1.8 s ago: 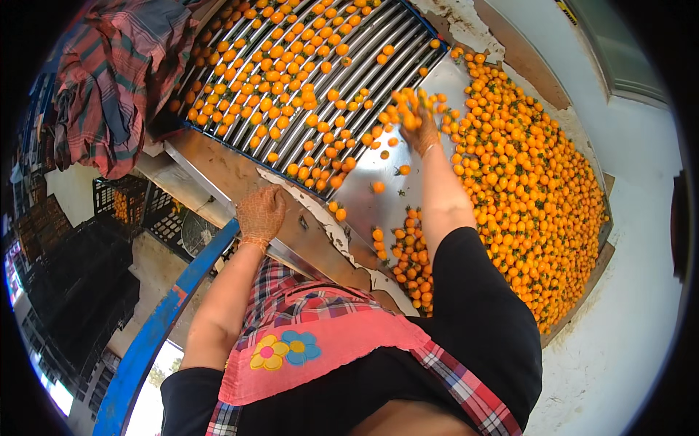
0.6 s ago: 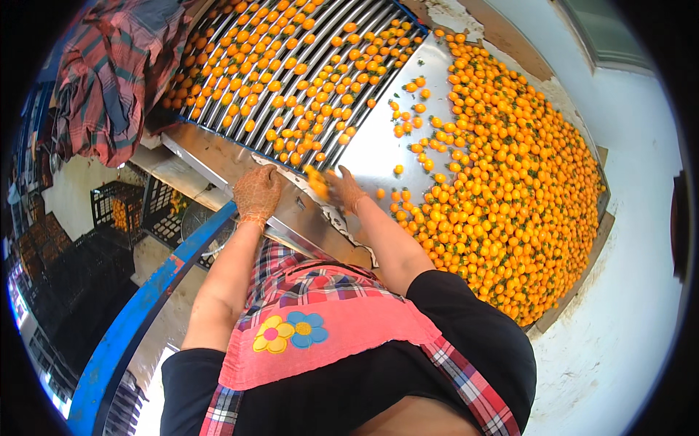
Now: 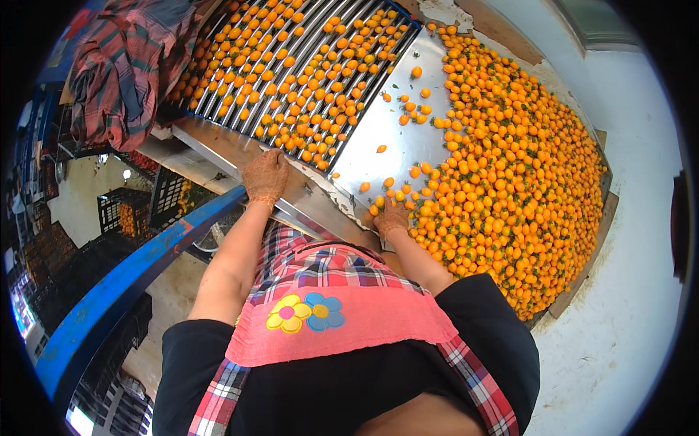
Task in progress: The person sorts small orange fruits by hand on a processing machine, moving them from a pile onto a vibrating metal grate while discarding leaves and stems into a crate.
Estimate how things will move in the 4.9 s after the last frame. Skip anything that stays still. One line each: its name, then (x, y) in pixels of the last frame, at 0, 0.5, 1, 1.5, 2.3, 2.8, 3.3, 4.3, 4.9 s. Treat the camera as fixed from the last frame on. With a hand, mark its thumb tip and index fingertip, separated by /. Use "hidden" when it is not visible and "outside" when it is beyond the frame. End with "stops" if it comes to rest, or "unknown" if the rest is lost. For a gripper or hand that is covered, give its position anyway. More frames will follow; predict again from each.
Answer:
left hand: (280, 157)/(278, 156) (282, 161)/(281, 158) (280, 163)/(279, 160) (280, 164)/(279, 162) (282, 159)/(281, 157) (285, 157)/(283, 155) (285, 165)/(285, 162) stops
right hand: (371, 216)/(389, 198) (413, 177)/(431, 156) (412, 132)/(428, 141) (392, 166)/(413, 143) (400, 166)/(422, 153) (365, 169)/(367, 167) (293, 150)/(278, 141) (330, 79)/(336, 63) (308, 103)/(310, 84)

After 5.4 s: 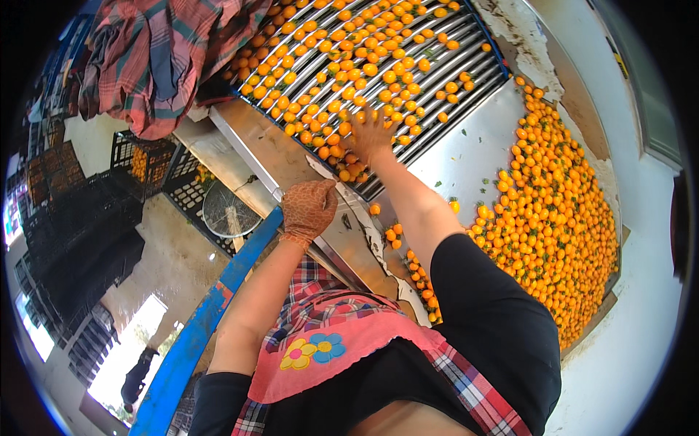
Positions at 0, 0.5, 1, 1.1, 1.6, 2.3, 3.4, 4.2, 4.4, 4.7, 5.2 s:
handful of small orange fruits: hidden (437, 252) (436, 189) (421, 119) hidden hidden hidden hidden hidden hidden hidden
right hand: (344, 140)/(350, 113) (427, 261)/(445, 251) (420, 185)/(425, 179) (429, 162)/(442, 154) (468, 204)/(466, 212) (429, 230)/(455, 230) (415, 208)/(412, 214) (382, 134)/(372, 119) (425, 116)/(434, 99) (356, 177)/(361, 153) (469, 259)/(475, 263)

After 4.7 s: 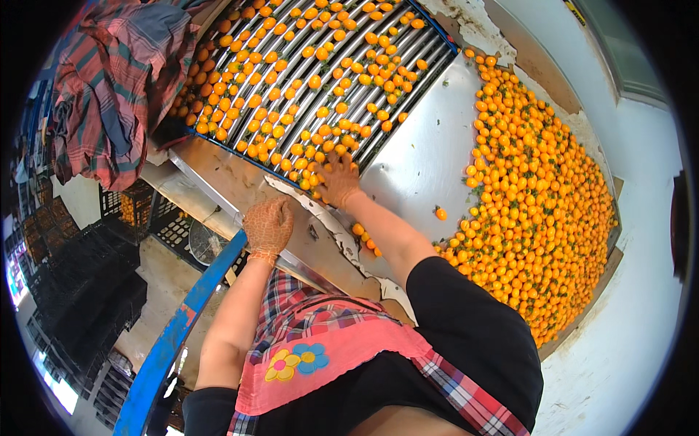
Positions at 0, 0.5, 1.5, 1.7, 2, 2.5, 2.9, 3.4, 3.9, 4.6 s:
handful of small orange fruits: hidden hidden hidden (399, 231) (411, 144) hidden hidden hidden hidden hidden
handful of small orange fruits: hidden hidden hidden hidden hidden (425, 241) (346, 177) hidden hidden hidden
left hand: (286, 206)/(285, 202) (285, 197)/(284, 193) (286, 199)/(285, 195) (284, 200)/(283, 196) (286, 200)/(286, 196) (288, 200)/(288, 195) (286, 200)/(286, 195) (288, 200)/(288, 194) (289, 198)/(289, 192) (300, 167)/(285, 153)
right hand: (320, 187)/(321, 162) (452, 244)/(461, 246) (423, 223)/(435, 215) (405, 226)/(420, 230) (405, 155)/(422, 156) (422, 237)/(440, 234) (373, 185)/(380, 180) (420, 206)/(435, 206) (366, 185)/(369, 179) (427, 308)/(424, 309)

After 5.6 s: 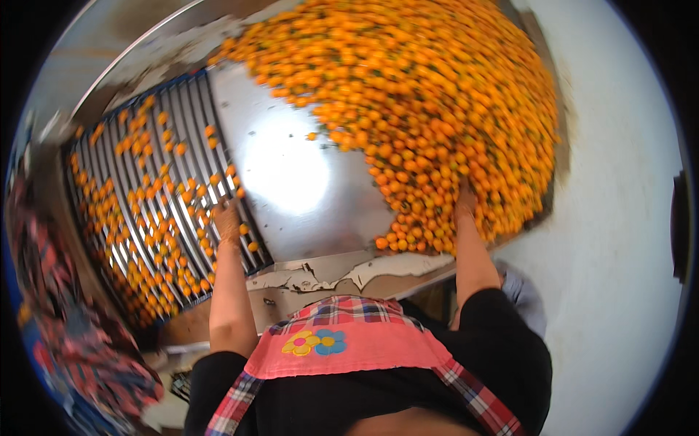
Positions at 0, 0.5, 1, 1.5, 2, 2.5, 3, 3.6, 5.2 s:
left hand: (236, 197)/(228, 195) (266, 163)/(255, 164) (294, 166)/(272, 156) (274, 153)/(241, 152) (264, 114)/(237, 112) (259, 157)/(266, 152) (222, 209)/(203, 196) (242, 250)/(214, 243) (263, 242)/(245, 230)
right hand: (468, 184)/(463, 182) (391, 105)/(386, 108) (323, 137)/(334, 119) (353, 186)/(373, 176) (345, 160)/(363, 149) (273, 154)/(271, 153) (302, 205)/(296, 183) (403, 259)/(408, 251) (405, 253)/(408, 257)

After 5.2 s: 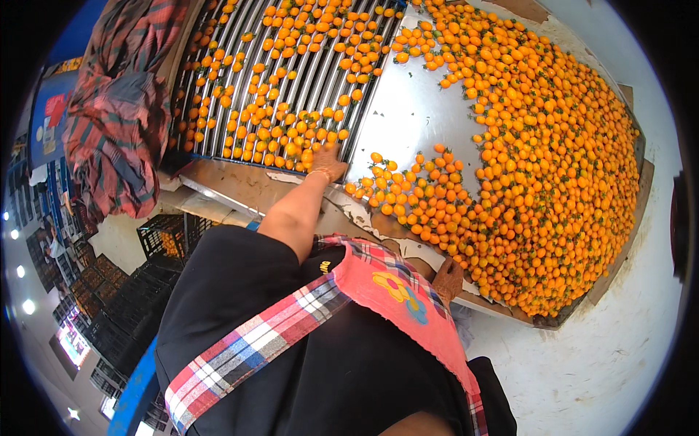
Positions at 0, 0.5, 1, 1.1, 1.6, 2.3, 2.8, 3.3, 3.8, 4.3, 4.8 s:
left hand: (344, 162)/(335, 143) (290, 178)/(285, 176) (286, 170)/(284, 168) (286, 172)/(285, 173) (287, 178)/(286, 177) (287, 183)/(286, 182) (286, 181)/(286, 180) stops
right hand: (450, 259)/(447, 265) (453, 249)/(453, 251) (420, 227)/(439, 219) (414, 217)/(433, 211) (376, 143)/(383, 131) (419, 119)/(421, 119) (454, 197)/(475, 194) (404, 167)/(411, 161) (479, 223)/(496, 226) (454, 179)/(470, 170) (437, 198)/(449, 199)

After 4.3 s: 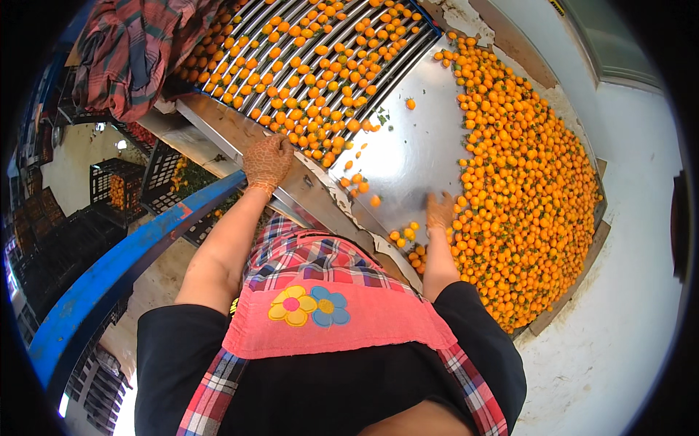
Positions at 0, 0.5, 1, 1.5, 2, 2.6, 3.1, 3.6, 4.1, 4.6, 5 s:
small orange fruit: hidden hidden hidden hidden (371, 50) (364, 103) hidden hidden hidden hidden hidden
left hand: (287, 142)/(284, 142) (287, 141)/(285, 140) (318, 95)/(309, 96) (300, 63)/(290, 57) (383, 57)/(375, 43) (384, 112)/(378, 93) (292, 132)/(287, 118) (297, 151)/(296, 145) (287, 164)/(286, 159) (286, 163)/(286, 160) (292, 155)/(289, 153)
right hand: (432, 194)/(446, 191) (408, 210)/(417, 214) (409, 277)/(414, 274) (412, 277)/(411, 282) (415, 271)/(414, 272) (421, 261)/(416, 265) (418, 255)/(427, 256) (452, 269)/(461, 273) (440, 210)/(439, 193) (413, 150)/(422, 138) (404, 216)/(418, 213)

